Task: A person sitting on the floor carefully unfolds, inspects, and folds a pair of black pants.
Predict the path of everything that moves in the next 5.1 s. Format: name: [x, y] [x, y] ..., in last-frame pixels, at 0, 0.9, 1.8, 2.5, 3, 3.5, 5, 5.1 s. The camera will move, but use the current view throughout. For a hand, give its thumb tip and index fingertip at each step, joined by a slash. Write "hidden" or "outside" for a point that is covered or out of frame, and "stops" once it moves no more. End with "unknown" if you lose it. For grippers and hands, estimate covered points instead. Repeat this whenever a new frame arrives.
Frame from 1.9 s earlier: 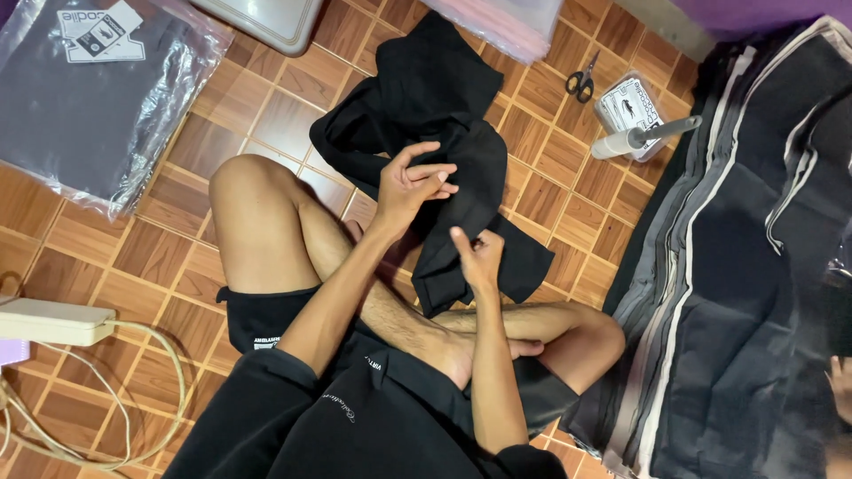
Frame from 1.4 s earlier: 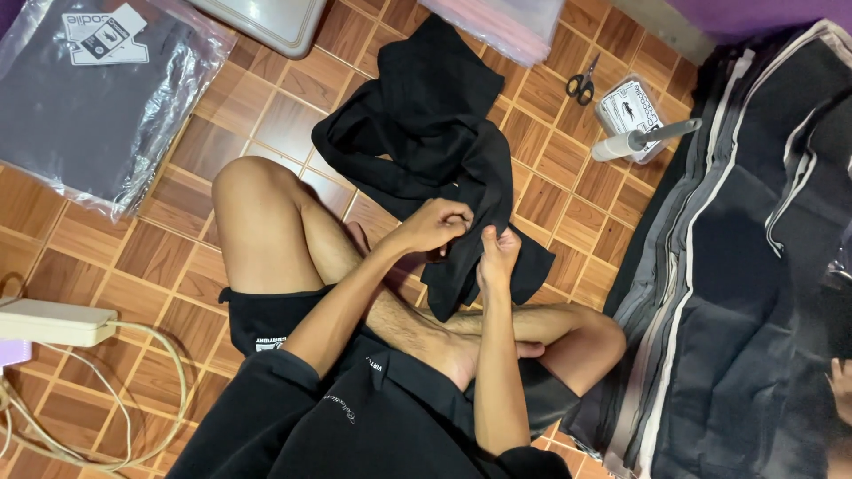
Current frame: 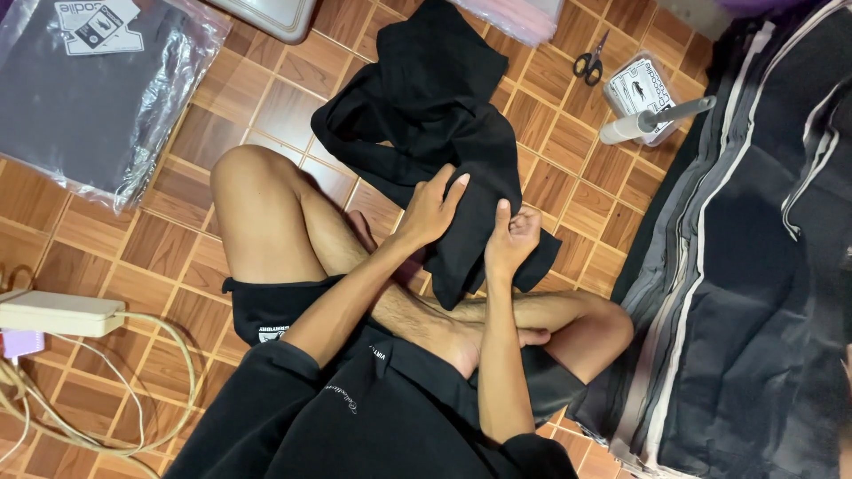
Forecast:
left hand: [464, 175]/[460, 193] [472, 194]/[466, 186] [472, 196]/[468, 185] [467, 186]/[462, 172] [457, 187]/[449, 137] [459, 187]/[453, 138] [433, 159]/[442, 151] [446, 158]/[455, 149]
right hand: [505, 199]/[511, 212] [485, 219]/[486, 209] [514, 219]/[496, 230] [578, 229]/[617, 209] [512, 221]/[491, 214] [454, 262]/[462, 222] [421, 250]/[443, 215] [423, 237]/[437, 225]

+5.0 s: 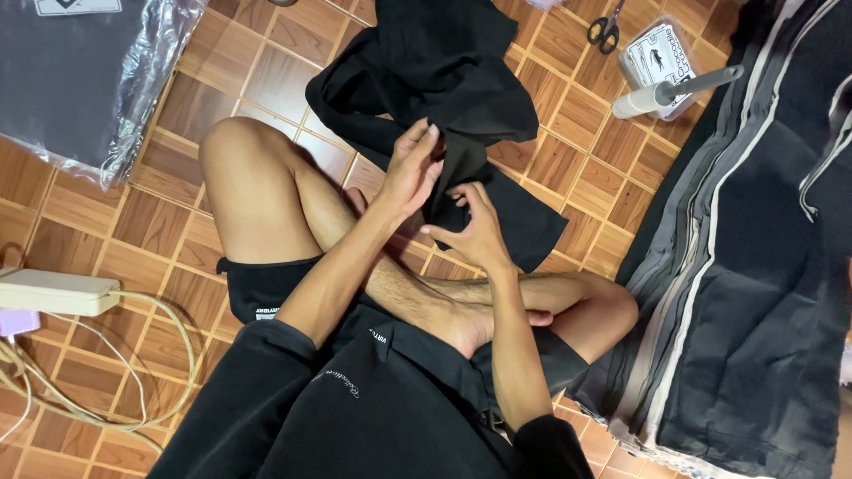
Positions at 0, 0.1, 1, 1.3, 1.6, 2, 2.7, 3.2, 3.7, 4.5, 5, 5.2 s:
left hand: [436, 132]/[445, 124] [450, 132]/[459, 122] [470, 185]/[483, 149] [464, 170]/[474, 131] [464, 173]/[479, 138] [480, 179]/[471, 181] [462, 149]/[451, 157] [451, 133]/[445, 140] [482, 160]/[479, 158] [464, 151]/[472, 151] [480, 172]/[470, 104] [483, 175]/[491, 160]
right hand: [422, 230]/[446, 192] [425, 216]/[439, 203] [479, 202]/[481, 204] [496, 196]/[493, 204] [514, 185]/[502, 168] [496, 191]/[499, 182] [464, 198]/[466, 207] [510, 203]/[516, 215] [538, 180]/[516, 197] [555, 187]/[549, 178] [495, 189]/[500, 174] [520, 184]/[525, 164]

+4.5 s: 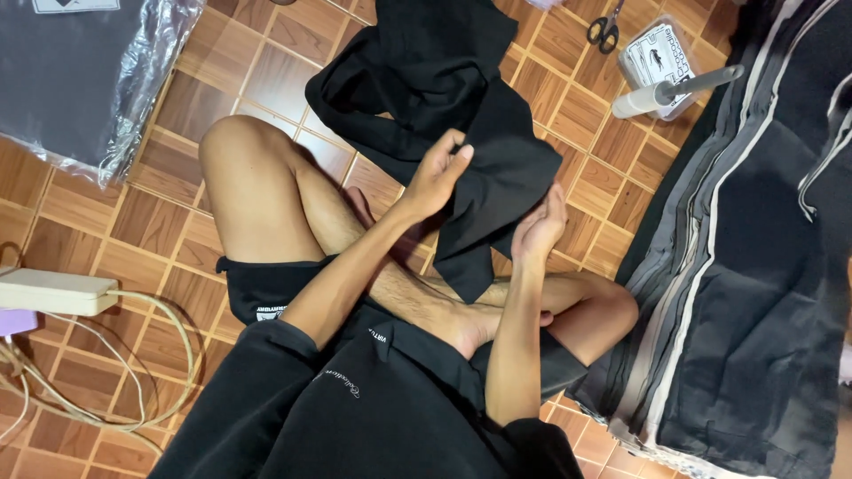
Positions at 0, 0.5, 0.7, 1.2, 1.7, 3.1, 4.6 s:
black pants: [446, 109] [440, 94] [442, 107] [445, 108] [451, 110] [449, 105] [449, 89]
left hand: [463, 149]/[472, 149] [479, 171]/[470, 102] [483, 174]/[491, 158] [482, 177]/[474, 166] [484, 176]/[487, 156] [481, 166]/[468, 150] [463, 150]/[443, 99]
right hand: [555, 186]/[549, 177] [495, 188]/[500, 173] [519, 183]/[525, 163] [520, 188]/[524, 179] [528, 189]/[538, 163] [501, 181]/[498, 163] [488, 186]/[483, 161]

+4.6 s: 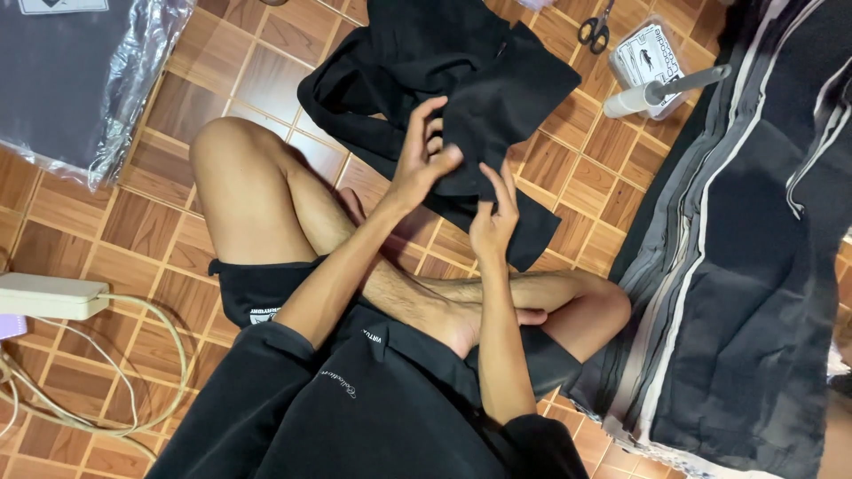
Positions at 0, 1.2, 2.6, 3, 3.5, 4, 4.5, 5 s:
black pants: [446, 90] [441, 101] [461, 24] [441, 55] [396, 89] [376, 102] [361, 103] [368, 108]
left hand: [460, 151]/[440, 101] [469, 175]/[478, 150] outside [388, 16]/outside [468, 212]/[483, 211] [419, 227]/[451, 236] [417, 268]/[372, 217] [426, 333]/[431, 344]
right hand: [485, 188]/[480, 163] [505, 195]/[511, 163] [628, 225]/[620, 226] [618, 221]/[609, 221] [525, 298]/[537, 281] [476, 329]/[526, 270] [498, 306]/[487, 308] [490, 338]/[488, 295]

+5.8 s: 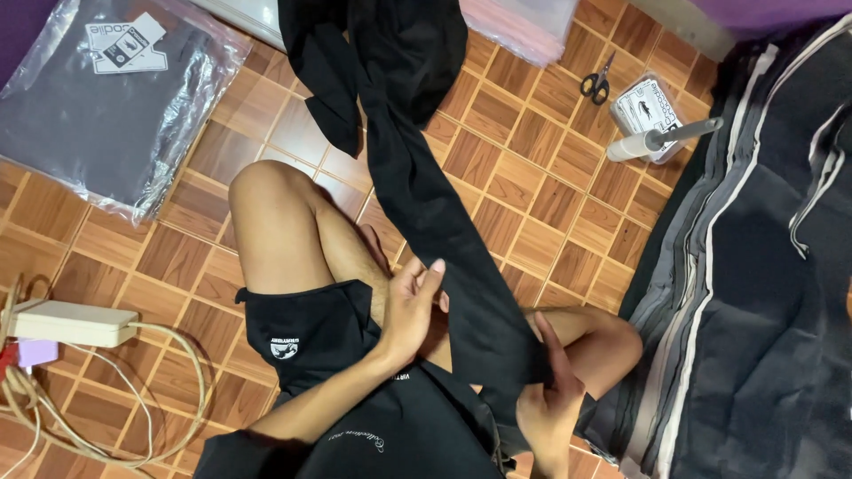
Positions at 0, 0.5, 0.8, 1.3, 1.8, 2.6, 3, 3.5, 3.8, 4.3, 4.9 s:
black pants: [399, 146] [379, 162] [381, 155] [405, 153] [404, 179] [413, 173] [433, 175] [418, 187] [416, 187] [403, 186] [439, 198]
left hand: [440, 268]/[452, 267] [389, 269]/[395, 287] [387, 289]/[390, 284] [379, 295]/[377, 280] [399, 262]/[409, 267] [402, 303]/[410, 321] [407, 249]/[427, 260] [380, 226]/[398, 247] [384, 240]/[399, 260] [423, 298]/[427, 323] [406, 285]/[411, 293]
right hand: [536, 378]/[539, 320] [491, 344]/[454, 320] [437, 311]/[420, 295] [459, 305]/[448, 289] [492, 336]/[475, 332] [478, 256]/[467, 278] [490, 260]/[485, 273] [508, 258]/[509, 301] [494, 279]/[503, 332] [460, 270]/[444, 298] [498, 258]/[489, 288]

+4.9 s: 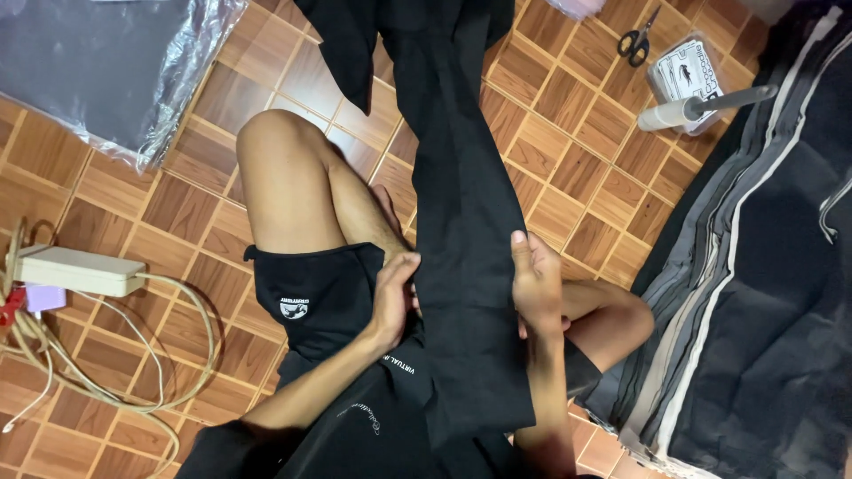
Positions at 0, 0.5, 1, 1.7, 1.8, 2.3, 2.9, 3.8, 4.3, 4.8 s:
black pants: [459, 166] [461, 177] [455, 183] [454, 166] [462, 167] [462, 177] [441, 169] [468, 185] [459, 178] [467, 196]
left hand: [417, 255]/[421, 264] [431, 187]/[438, 204] [457, 231]/[450, 221] [440, 260]/[419, 240] [431, 235]/[401, 214] [422, 201]/[428, 226] [439, 235]/[438, 258] [452, 193]/[434, 203] [449, 222]/[449, 234] [448, 254]/[433, 245]
right hand: [516, 236]/[504, 266] [540, 247]/[528, 284] [531, 251]/[516, 278] [512, 231]/[500, 244] [518, 241]/[509, 256] [530, 263]/[526, 275] [476, 225]/[462, 232] [510, 282]/[515, 282] [475, 249]/[466, 260] [501, 281]/[512, 294]

